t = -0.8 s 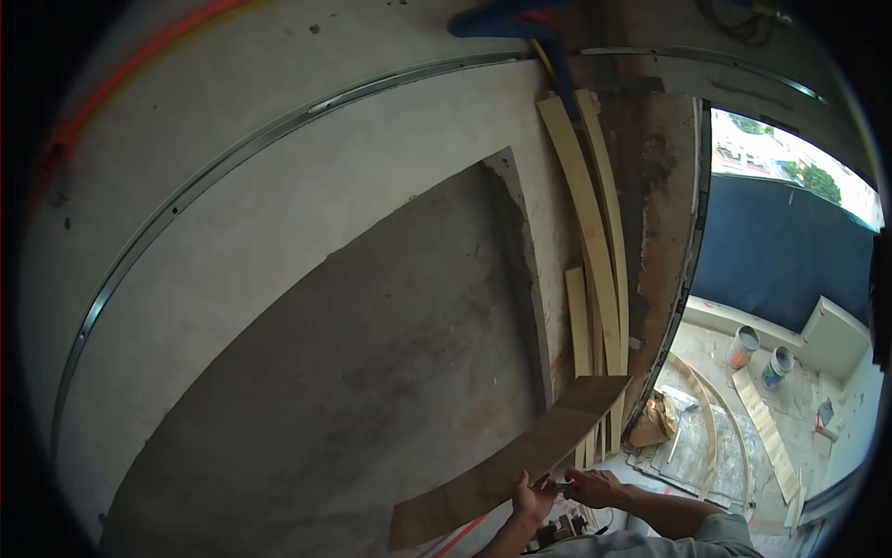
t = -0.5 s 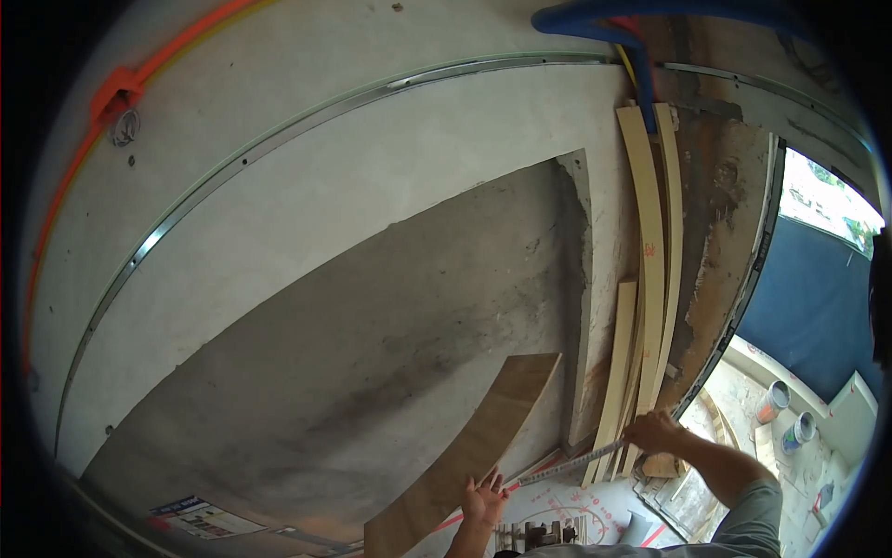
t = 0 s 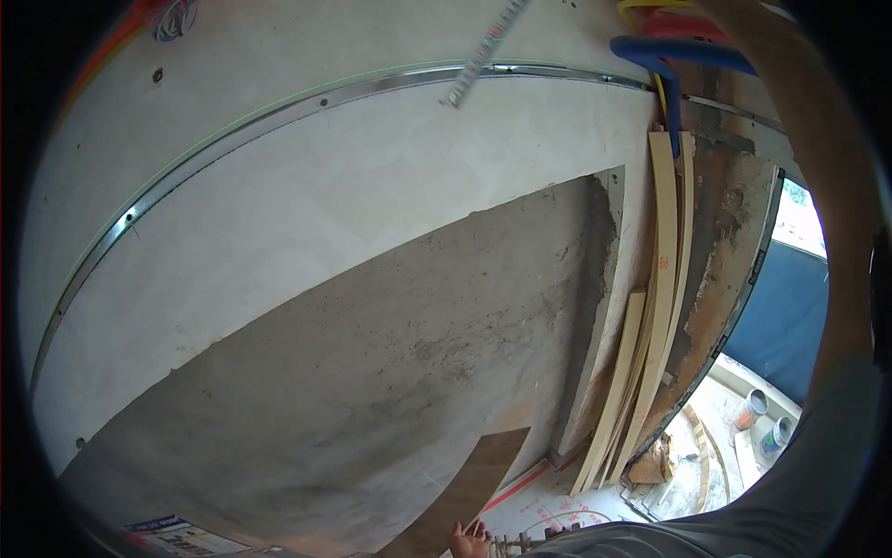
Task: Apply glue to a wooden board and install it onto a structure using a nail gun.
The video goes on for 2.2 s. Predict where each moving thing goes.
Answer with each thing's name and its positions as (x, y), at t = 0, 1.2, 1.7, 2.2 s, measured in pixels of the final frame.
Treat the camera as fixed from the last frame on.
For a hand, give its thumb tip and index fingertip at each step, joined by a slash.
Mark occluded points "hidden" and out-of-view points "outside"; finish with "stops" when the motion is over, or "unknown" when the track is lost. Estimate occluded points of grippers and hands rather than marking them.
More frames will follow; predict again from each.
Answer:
wide brown plywood board: (453, 509) (477, 485) (482, 482) (470, 511)
orange tape measure: (505, 22) outside outside (704, 288)
left hand: (452, 532)/(468, 526) (466, 524)/(475, 522) (471, 521)/(474, 519) (482, 519)/(497, 518)
right hand: outside outside/(387, 3) (406, 1)/(394, 4) (677, 285)/(679, 274)

